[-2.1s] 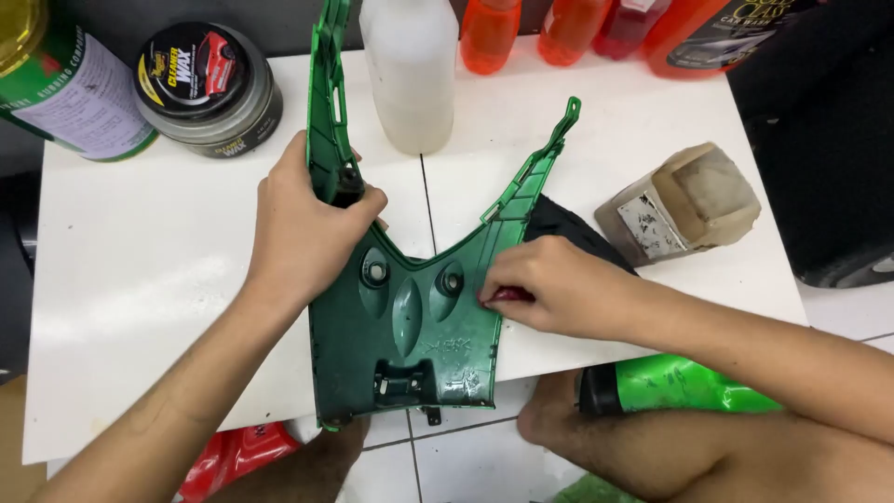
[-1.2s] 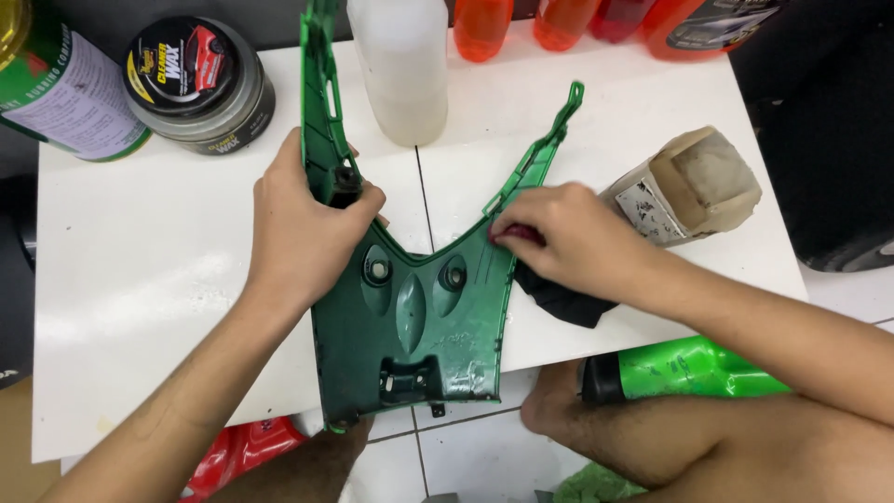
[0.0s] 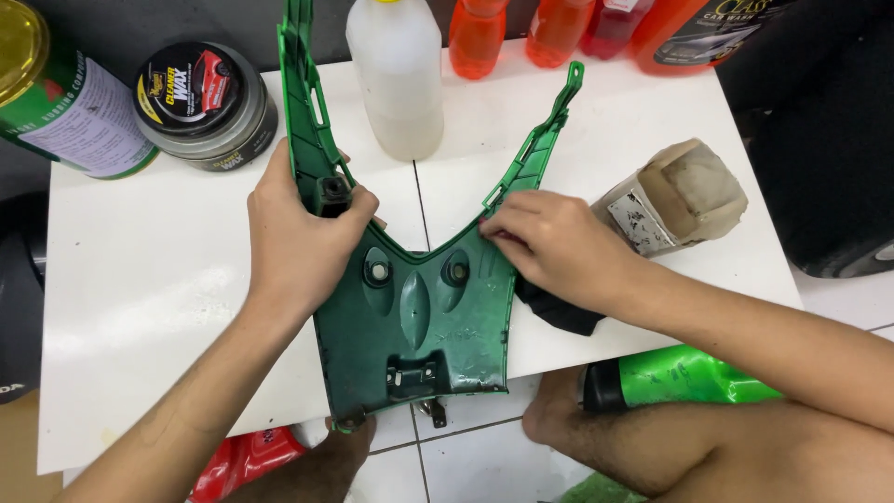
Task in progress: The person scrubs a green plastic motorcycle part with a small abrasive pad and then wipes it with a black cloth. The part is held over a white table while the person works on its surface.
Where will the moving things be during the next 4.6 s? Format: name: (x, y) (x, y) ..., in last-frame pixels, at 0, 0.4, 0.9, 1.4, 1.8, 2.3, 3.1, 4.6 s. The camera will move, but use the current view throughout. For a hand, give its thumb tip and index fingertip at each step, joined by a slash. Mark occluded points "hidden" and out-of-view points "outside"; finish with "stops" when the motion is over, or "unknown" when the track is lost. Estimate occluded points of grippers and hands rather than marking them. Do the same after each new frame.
green plastic motorcycle panel: (415, 302) (415, 304) (417, 298) (422, 297) (420, 300) (424, 284) (410, 305) (416, 355)
small maroon abrasive pad: (500, 235) (505, 235) (479, 262) (491, 257) (478, 281) (446, 276) (419, 293) (428, 279)
left hand: (355, 194)/(338, 173) (355, 196)/(337, 174) (357, 192)/(339, 173) (355, 193)/(338, 172) (355, 204)/(338, 174) (343, 189)/(325, 163) (383, 183)/(355, 174) (426, 206)/(437, 213)
right hand: (497, 236)/(488, 233) (495, 239)/(490, 236) (488, 265)/(477, 258) (497, 261)/(487, 256) (499, 289)/(491, 296) (454, 287)/(444, 288) (429, 298)/(422, 301) (441, 283)/(431, 287)

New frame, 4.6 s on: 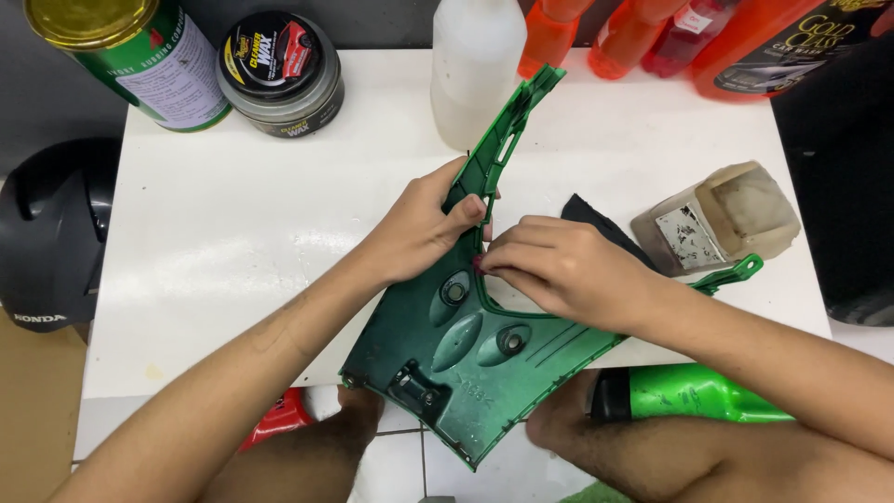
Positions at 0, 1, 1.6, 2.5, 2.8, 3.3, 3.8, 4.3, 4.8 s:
green plastic motorcycle panel: (462, 333) (456, 356) (456, 370) (461, 355) (471, 337) (469, 338) (475, 307) (479, 257) (462, 239)
small maroon abrasive pad: (481, 263) hidden (529, 242) (529, 243) (492, 250) (479, 293) (474, 276) (486, 278) (513, 265)
left hand: (497, 190)/(495, 202) (488, 197)/(495, 221) (510, 229)/(514, 238) (491, 213)/(488, 231) (484, 178)/(490, 208) (496, 210)/(495, 205) (436, 162)/(458, 172) (370, 157)/(392, 142) (384, 128)/(365, 122)
right hand: (492, 268)/(482, 270) (487, 277)/(485, 275) (511, 245)/(501, 239) (510, 246)/(502, 242) (494, 254)/(484, 252) (488, 297)/(487, 302) (486, 287)/(486, 289) (500, 283)/(494, 285) (529, 268)/(520, 271)

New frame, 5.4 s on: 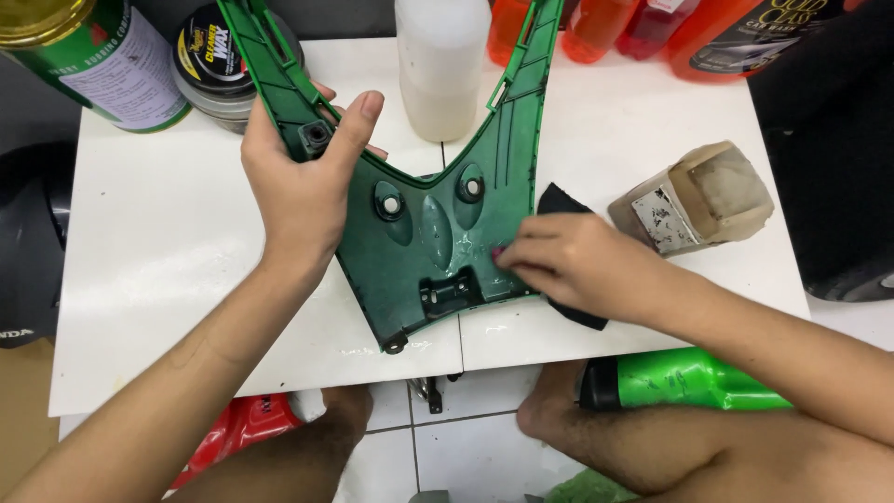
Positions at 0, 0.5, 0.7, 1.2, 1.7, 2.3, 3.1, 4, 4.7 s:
green plastic motorcycle panel: (436, 225) (441, 222) (435, 224) (437, 221) (438, 222) (444, 224) (445, 226) (458, 233) (466, 226)
small maroon abrasive pad: (499, 256) (511, 258) (508, 278) (506, 231) (499, 229) (493, 217) (502, 207) (467, 254) (458, 257)
left hand: (371, 98)/(330, 104) (377, 103)/(330, 101) (354, 116)/(325, 97) (353, 114)/(321, 95) (350, 120)/(319, 105) (358, 125)/(325, 105) (358, 126)/(325, 111) (375, 141)/(350, 113) (378, 133)/(355, 107)
right hand: (511, 269)/(501, 265) (525, 268)/(514, 262) (522, 289)/(510, 288) (515, 241)/(508, 235) (512, 241)/(503, 237) (505, 232)/(494, 223) (512, 222)/(501, 213) (481, 261)/(471, 262) (451, 262)/(442, 253)

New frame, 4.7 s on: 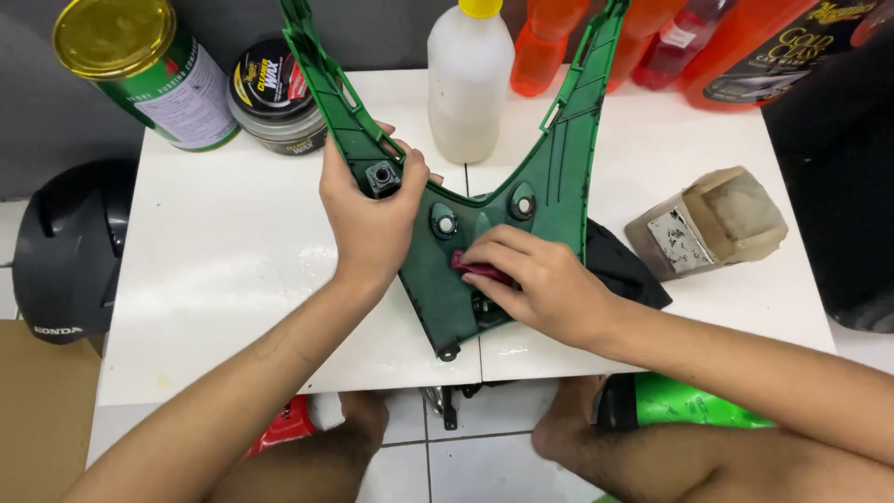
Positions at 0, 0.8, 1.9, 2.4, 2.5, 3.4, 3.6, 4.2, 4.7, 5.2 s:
green plastic motorcycle panel: (485, 238) (485, 240) (481, 225) (479, 221) (476, 224) (475, 226) (474, 227) (466, 234) (468, 239) (468, 243)
small maroon abrasive pad: (476, 267) (453, 295) (458, 286) (473, 260) (469, 283) (508, 255) (528, 238) (527, 279) (523, 294) (529, 254)
left hand: (406, 153)/(387, 130) (406, 156)/(387, 134) (401, 146)/(378, 125) (398, 143)/(375, 124) (394, 142)/(370, 121) (388, 145)/(365, 122) (390, 146)/(367, 122) (393, 140)/(368, 122) (397, 145)/(372, 126) (400, 148)/(376, 130)
right hand: (470, 272)/(462, 264) (465, 298)/(444, 285) (471, 291)/(456, 288) (485, 270)/(474, 268) (479, 291)/(468, 290) (522, 262)/(510, 259) (542, 243)/(530, 238) (539, 289)/(523, 280) (543, 302)/(525, 295) (538, 262)/(529, 255)

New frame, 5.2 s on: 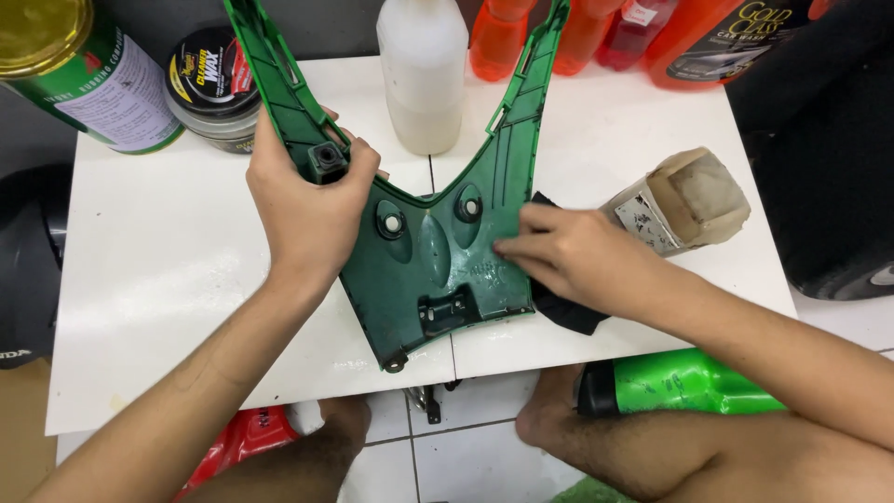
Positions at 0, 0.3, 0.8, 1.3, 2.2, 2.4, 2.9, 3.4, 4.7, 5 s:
small maroon abrasive pad: (499, 249) (497, 236) (499, 211) (493, 227) (490, 226) (480, 246) (505, 222) (516, 229) (518, 211) (524, 206)
left hand: (355, 143)/(327, 124) (352, 137)/(327, 121) (351, 140)/(324, 123) (350, 151)/(325, 122) (354, 151)/(328, 121) (355, 153)/(329, 125) (359, 159)/(340, 128) (373, 161)/(353, 132) (369, 160)/(352, 127) (366, 156)/(350, 123)
right hand: (508, 257)/(499, 249) (507, 248)/(494, 237) (509, 220)/(499, 205) (496, 238)/(490, 233) (499, 230)/(495, 228) (490, 254)/(486, 251) (512, 233)/(506, 231) (526, 235)/(523, 235) (530, 218)/(532, 217) (537, 213)/(540, 212)

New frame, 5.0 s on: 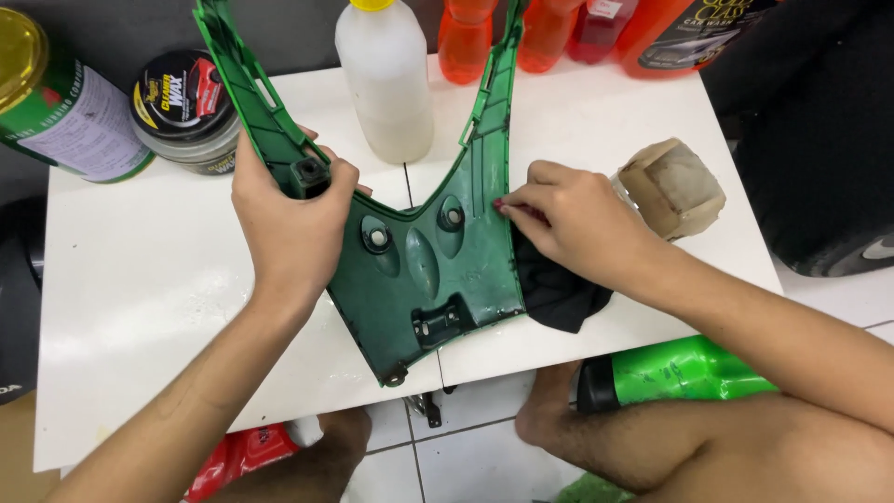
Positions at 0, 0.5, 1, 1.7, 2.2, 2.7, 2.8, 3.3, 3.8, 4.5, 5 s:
green plastic motorcycle panel: (420, 256) (420, 261) (426, 252) (436, 245) (434, 248) (438, 242) (441, 241) (440, 237) (445, 230) stops
small maroon abrasive pad: (500, 204) (479, 257) (497, 222) (494, 248) (480, 256) (466, 255) (466, 260) (486, 258) (509, 240) (502, 252) (507, 269)
left hand: (330, 168)/(309, 136) (340, 172)/(319, 138) (342, 167)/(318, 141) (344, 164)/(321, 134) (346, 163)/(320, 133) (340, 157)/(310, 133) (340, 157)/(313, 133) (336, 156)/(308, 131) (342, 152)/(312, 127) (338, 148)/(307, 123) (336, 145)/(306, 121)
right hand: (513, 210)/(517, 208) (489, 263)/(489, 264) (506, 231)/(506, 231) (504, 251)/(502, 253) (489, 265)/(492, 264) (479, 259)/(476, 261) (476, 264)/(475, 263) (499, 263)/(498, 262) (519, 241)/(509, 234) (517, 257)/(509, 254) (525, 272)/(512, 270)

